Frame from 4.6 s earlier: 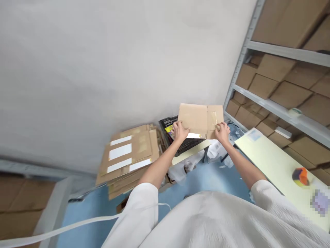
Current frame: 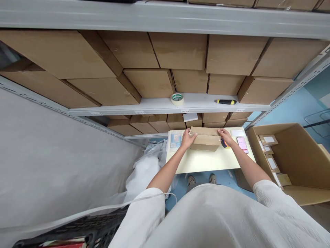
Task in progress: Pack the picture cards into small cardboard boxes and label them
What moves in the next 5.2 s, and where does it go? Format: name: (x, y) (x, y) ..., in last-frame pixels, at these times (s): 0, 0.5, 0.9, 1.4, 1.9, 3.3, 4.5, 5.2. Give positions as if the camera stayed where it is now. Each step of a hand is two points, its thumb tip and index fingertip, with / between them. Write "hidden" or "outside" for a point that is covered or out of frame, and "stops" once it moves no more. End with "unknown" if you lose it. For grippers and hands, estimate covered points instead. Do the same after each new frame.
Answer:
small cardboard box: (205, 138) (204, 138) (203, 146) (204, 146) (204, 146) (204, 150) stops
orange and blue tape dispenser: (224, 143) (224, 143) (224, 143) (224, 143) (225, 139) (212, 137) (206, 138) (207, 139)
left hand: (196, 134)/(190, 128) (196, 134)/(191, 129) (196, 141)/(191, 138) (207, 150)/(207, 143) (206, 149)/(207, 143) (203, 133)/(201, 133) (183, 139)/(177, 134) (188, 145)/(182, 142)
right hand: (217, 130)/(218, 132) (214, 137)/(215, 130) (213, 142)/(214, 137) (218, 139)/(218, 137) (221, 143)/(223, 142) (219, 137)/(217, 137) (214, 145)/(212, 139) (214, 144)/(212, 138)

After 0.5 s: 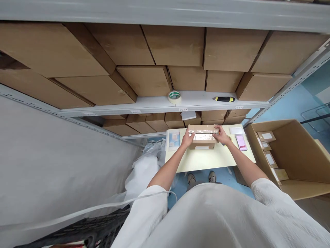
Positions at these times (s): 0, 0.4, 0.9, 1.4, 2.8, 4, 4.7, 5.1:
small cardboard box: (203, 136) (202, 145) (203, 144) (203, 144) (203, 148) stops
orange and blue tape dispenser: (224, 139) (224, 139) (224, 139) (224, 136) (211, 135) (205, 137) stops
left hand: (195, 132)/(190, 127) (195, 140)/(190, 137) (206, 148)/(206, 141) (206, 148)/(206, 141) (202, 131)/(200, 131) (182, 138)/(176, 133) (187, 144)/(181, 141) (190, 143)/(187, 141)
right hand: (213, 135)/(214, 128) (213, 141)/(213, 135) (217, 137)/(217, 135) (220, 141)/(222, 140) (218, 135)/(217, 135) (213, 143)/(211, 137) stops

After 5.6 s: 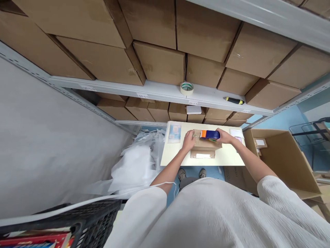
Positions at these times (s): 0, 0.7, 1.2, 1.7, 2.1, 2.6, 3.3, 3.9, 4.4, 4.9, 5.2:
small cardboard box: (204, 145) (208, 145) (209, 142) (210, 142) (210, 142) (210, 142) (210, 142) (210, 142) (208, 143) (210, 134) (209, 128)
orange and blue tape dispenser: (210, 135) (212, 136) (228, 138) (235, 138) (238, 139) (229, 139) (231, 139) (228, 139) (231, 140) stops
left hand: (195, 139)/(196, 132) (200, 146)/(199, 130) stops
right hand: (215, 141)/(215, 134) (218, 142)/(215, 135) (235, 144)/(233, 140) (241, 144)/(238, 139) (242, 144)/(240, 140) (235, 144)/(231, 138) (229, 141)/(231, 141) (226, 144)/(226, 142) (212, 135)/(218, 129) (220, 131)/(222, 125) (220, 134)/(221, 133)

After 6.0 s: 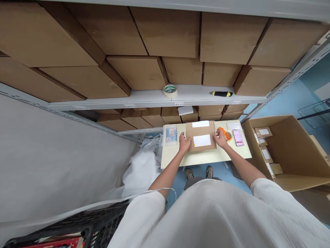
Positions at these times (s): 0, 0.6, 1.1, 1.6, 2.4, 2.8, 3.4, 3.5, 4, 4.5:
small cardboard box: (201, 136) (199, 127) (200, 133) stops
bagged pack of picture cards: (171, 135) (171, 135) (171, 135) (171, 135) (171, 135) (171, 135) (171, 136) (171, 135) (172, 135) (166, 124)
left hand: (189, 137)/(184, 131) (185, 130)/(184, 129) (192, 145)/(195, 134) (192, 143)/(193, 132) (190, 143)/(188, 133) (176, 135)/(175, 131) (169, 138)/(162, 135) (169, 138)/(162, 135) (170, 139)/(166, 137) (162, 130)/(159, 128)
right hand: (214, 133)/(216, 133) (216, 128)/(215, 128) (212, 140)/(210, 130) (206, 136)/(206, 132) (208, 140)/(206, 124) stops

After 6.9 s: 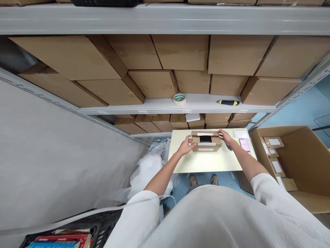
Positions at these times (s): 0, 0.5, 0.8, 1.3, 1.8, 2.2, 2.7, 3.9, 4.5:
orange and blue tape dispenser: (229, 147) (229, 147) (229, 147) (230, 141) (230, 139) (215, 132) (214, 135) (210, 137) (210, 137)
left hand: (195, 144)/(192, 136) (193, 143)/(193, 136) (198, 146)/(200, 140) (202, 149)/(203, 143) (202, 148)/(203, 143) (202, 148)/(204, 143) (200, 137)/(201, 135) (193, 136)/(187, 132) (186, 140)/(180, 139)
right hand: (220, 129)/(216, 132) (216, 140)/(216, 136) (216, 142)/(216, 137) (229, 145)/(230, 145) (232, 141)/(232, 140) (223, 133)/(221, 134) (218, 133)/(220, 136) (217, 143)/(216, 137) (216, 142)/(215, 136)

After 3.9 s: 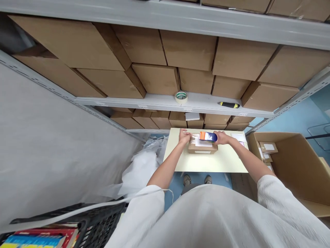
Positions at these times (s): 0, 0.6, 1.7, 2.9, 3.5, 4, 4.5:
orange and blue tape dispenser: (208, 137) (200, 138) (197, 138) (236, 140) (234, 140) (226, 138) hidden
left hand: (191, 135)/(186, 131) (184, 139)/(178, 137) (191, 142)/(193, 134) (193, 146)/(194, 136) stops
right hand: (215, 144)/(214, 138) (214, 143)/(214, 137) (213, 142)/(212, 137) (241, 146)/(238, 142) (235, 146)/(231, 142) (227, 145)/(225, 142) unknown

